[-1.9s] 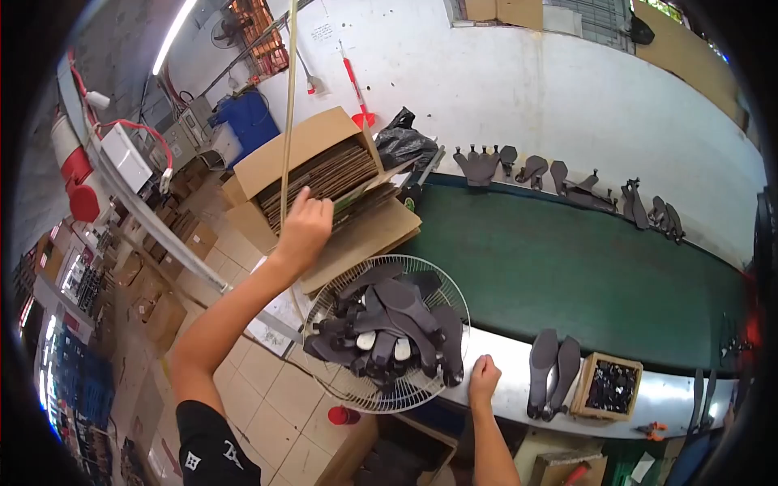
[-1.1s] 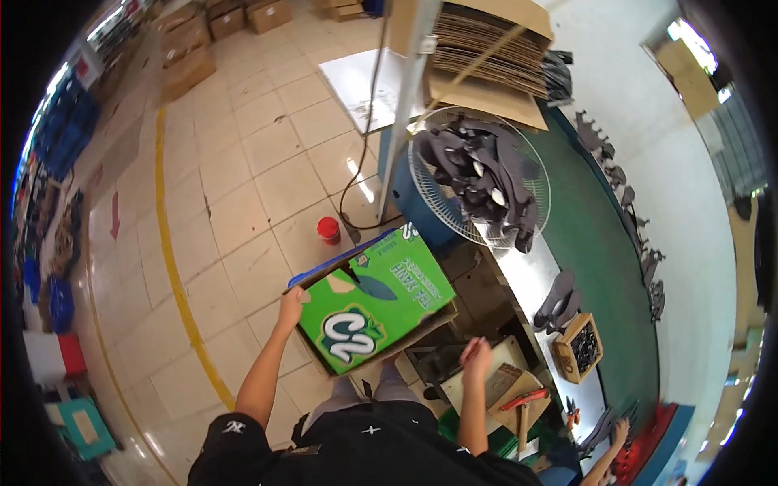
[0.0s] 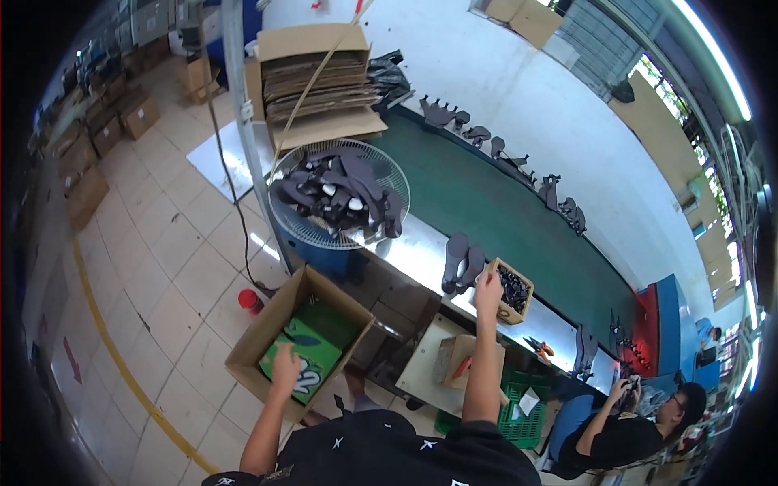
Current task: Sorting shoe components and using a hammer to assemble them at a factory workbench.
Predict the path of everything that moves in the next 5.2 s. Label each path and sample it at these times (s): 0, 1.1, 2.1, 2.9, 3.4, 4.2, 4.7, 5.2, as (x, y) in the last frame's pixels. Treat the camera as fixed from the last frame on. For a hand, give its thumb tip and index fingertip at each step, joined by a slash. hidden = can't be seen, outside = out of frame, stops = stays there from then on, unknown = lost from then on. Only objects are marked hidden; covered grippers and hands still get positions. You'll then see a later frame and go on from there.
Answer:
pair of dark shoe soles: (462, 264) (429, 270) (297, 368) (291, 376) stops
dark shoe sole: hidden hidden hidden (380, 193) (429, 166) (433, 183) (443, 209) (409, 188)
dark shoe sole: hidden hidden hidden hidden (367, 188) (414, 169) (421, 193) (385, 171)
dark shoe sole: hidden hidden hidden hidden hidden (364, 178) (365, 179) (322, 167)
left hand: (294, 355)/(292, 345) (422, 295)/(424, 293) (298, 418)/(306, 411) (290, 296)/(296, 297) (373, 205)/(358, 202) (364, 182)/(357, 173) (357, 176)/(350, 171) (319, 187)/(318, 188)
right hand: (486, 271)/(484, 275) (431, 287)/(427, 292) (303, 362)/(307, 363) (396, 181)/(402, 179) (420, 188)/(420, 183) (433, 191)/(426, 193) (435, 220)/(430, 218) (403, 198)/(398, 195)

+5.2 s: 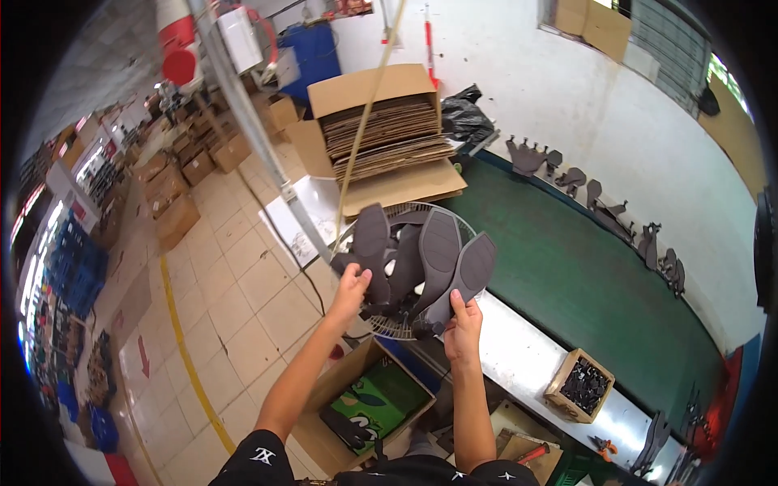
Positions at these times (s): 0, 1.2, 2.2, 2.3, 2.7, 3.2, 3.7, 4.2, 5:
dark shoe sole: (464, 279) (448, 422) (476, 436) (478, 437) (473, 432) (476, 430) (477, 434) (470, 432) (532, 351)
dark shoe sole: (436, 259) (413, 429) (443, 439) (444, 440) (440, 436) (443, 433) (445, 436) (437, 435) (514, 337)
dark shoe sole: (372, 247) (355, 410) (358, 413) (359, 413) (360, 415) (355, 413) (349, 419) stops
dark shoe sole: (405, 259) (364, 403) (354, 405) (354, 405) (354, 405) (354, 405) (355, 400) (338, 399) hidden
left hand: (367, 271)/(368, 270) (379, 416)/(373, 412) (373, 416)/(377, 417) (374, 417)/(378, 418) (374, 426)/(373, 425) (365, 419)/(361, 423) (385, 405)/(359, 395) (363, 400)/(358, 400) (468, 311)/(453, 311)
right hand: (457, 292)/(453, 287) (452, 433)/(449, 430) (479, 447)/(479, 447) (480, 449)/(480, 447) (475, 443)/(475, 445) (478, 441)/(479, 443) (479, 462)/(481, 443) (471, 447)/(470, 446) (526, 355)/(522, 353)

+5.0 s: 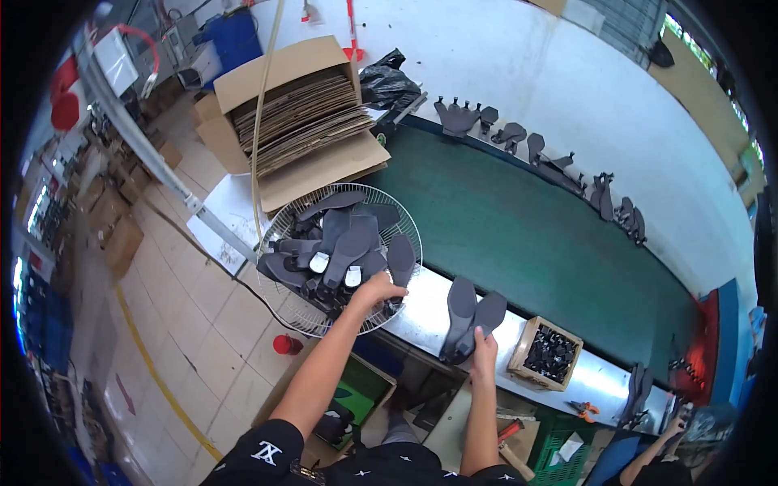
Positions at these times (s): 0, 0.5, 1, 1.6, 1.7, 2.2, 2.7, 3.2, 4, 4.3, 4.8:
dark shoe sole: (400, 265) (432, 282) (422, 287) (391, 300) (339, 318) (343, 383) (345, 385) (330, 390) stops
dark shoe sole: (349, 247) (349, 247) (346, 240) (336, 276) (313, 318) (341, 396) (342, 392) (324, 396) stops
dark shoe sole: hidden hidden hidden hidden hidden hidden hidden hidden (331, 221) (435, 283) (446, 305)
left hand: (407, 290)/(391, 293) (432, 319)/(413, 310) (340, 270)/(322, 257) (332, 311)/(333, 305) (320, 349)/(319, 342) (307, 485)/(311, 481) outside (241, 412)/(242, 408) (321, 241)/(311, 244) (409, 333)/(408, 328) (345, 278)/(338, 265)
right hand: (478, 328)/(474, 325) (489, 343)/(499, 344) (413, 306)/(433, 304) (389, 326)/(379, 311) (343, 345)/(337, 333) (350, 392)/(351, 388) (349, 392)/(355, 388) (344, 400)/(341, 399) (419, 340)/(411, 333) (411, 297)/(401, 289) (432, 312)/(432, 307)

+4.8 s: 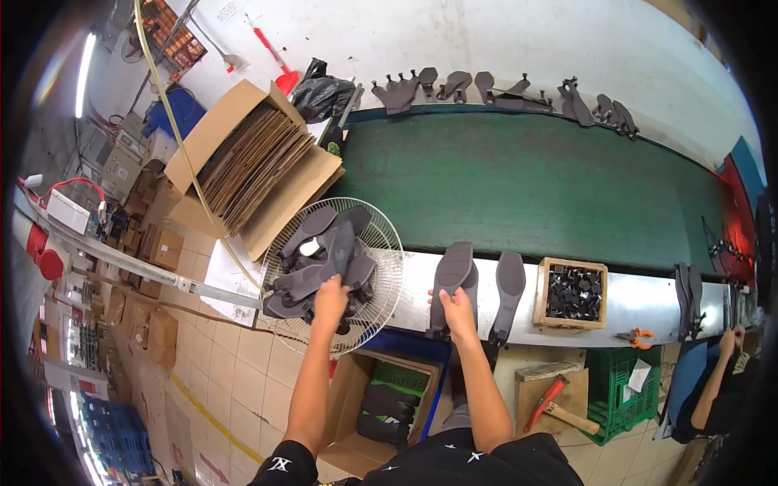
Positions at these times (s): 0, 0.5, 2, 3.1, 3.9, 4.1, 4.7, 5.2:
dark shoe sole: (470, 286) (470, 286) (470, 286) (470, 286) (470, 286) (470, 286) (470, 286) (489, 282)
dark shoe sole: (451, 279) (441, 282) (361, 350) (403, 362) (396, 388) stops
dark shoe sole: (340, 252) (405, 264) (349, 371) (400, 369) (394, 393) stops
dark shoe sole: hidden hidden hidden hidden hidden (366, 251) (340, 262) (315, 293)
left hand: (348, 289)/(338, 279) (401, 314)/(406, 304) (390, 378)/(385, 360) outside outside outside (334, 287)/(317, 277) (319, 329)/(322, 320)
right hand: (440, 291)/(439, 286) (432, 292)/(433, 284) (398, 364)/(395, 356) (422, 374)/(420, 362) (419, 379)/(426, 373) (405, 390)/(409, 384) (498, 318)/(491, 318) (482, 304)/(494, 302)

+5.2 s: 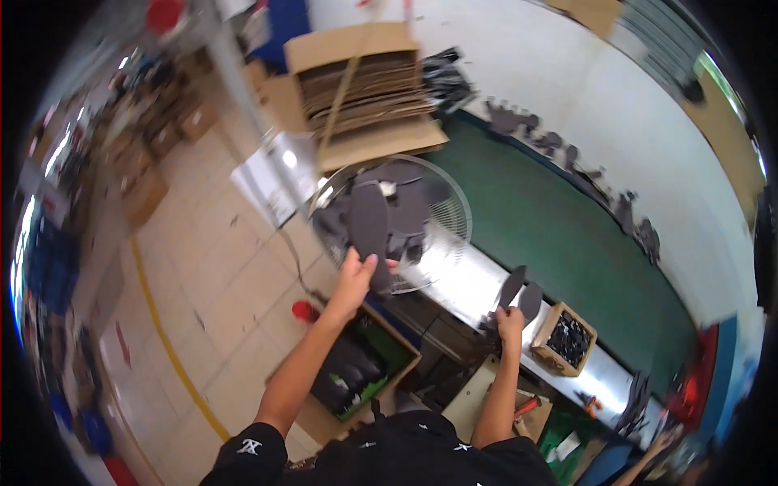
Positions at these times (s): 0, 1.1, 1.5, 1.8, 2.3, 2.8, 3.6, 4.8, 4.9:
dark shoe sole: (529, 305) (529, 305) (529, 305) (529, 305) (529, 305) (510, 307) (325, 396) (316, 386) (319, 389)
dark shoe sole: (509, 295) (355, 343) (388, 340) (386, 338) (375, 336) stops
dark shoe sole: (368, 227) (357, 355) (386, 348) (383, 345) (370, 343) stops
dark shoe sole: hidden hidden hidden hidden (345, 221) (353, 224) (326, 405) (313, 392) (315, 394)
left hand: (375, 255)/(378, 250) (344, 380)/(346, 377) (312, 460)/(313, 454) outside (283, 411)/(283, 405) (364, 224)/(365, 207) (354, 410)/(341, 391) outside outside
right hand: (492, 312)/(500, 315) (368, 355)/(369, 350) (390, 346)/(401, 336) (389, 348)/(399, 336) (412, 344)/(416, 344) (495, 321)/(515, 324) (355, 391)/(346, 364) (341, 387)/(348, 374) (336, 390)/(341, 377)

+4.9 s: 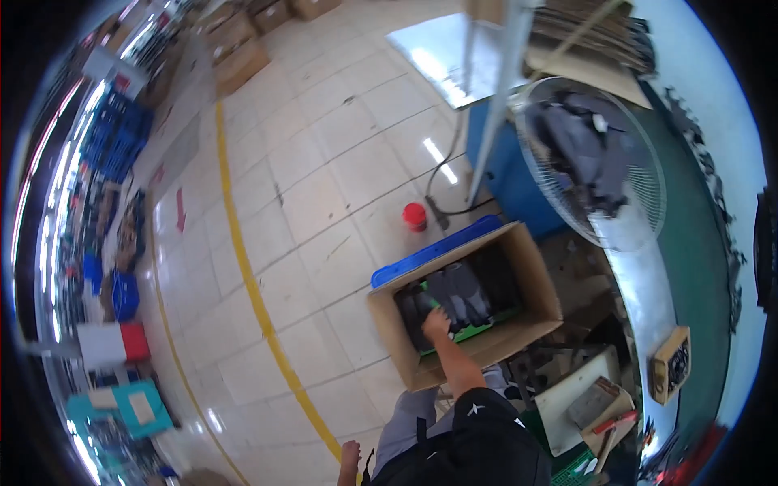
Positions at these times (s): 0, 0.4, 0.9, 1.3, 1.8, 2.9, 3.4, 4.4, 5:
dark shoe sole: hidden (572, 151) (582, 143) (663, 228) (577, 231) (465, 290) (460, 299) hidden hidden
dark shoe sole: hidden (597, 166) (597, 166) (582, 159) (557, 226) (451, 304) (447, 304) hidden hidden
dark shoe sole: hidden hidden hidden hidden hidden hidden hidden (656, 237) (654, 292)
dark shoe sole: hidden hidden hidden hidden hidden hidden (588, 173) (589, 202) (659, 318)
left hand: (355, 443)/(356, 442) (417, 263)/(420, 255) (560, 171)/(560, 184) (581, 186)/(560, 167) (566, 259)/(564, 253) (366, 444)/(370, 444) (352, 432)/(352, 431) (598, 246)/(597, 240) (554, 188)/(547, 171)
right hand: (421, 323)/(432, 311) (580, 218)/(572, 215) (584, 180)/(592, 171) (649, 249)/(644, 239) (563, 267)/(582, 243) (452, 310)/(454, 307) (418, 323)/(425, 317) (636, 260)/(630, 246) (661, 327)/(664, 322)

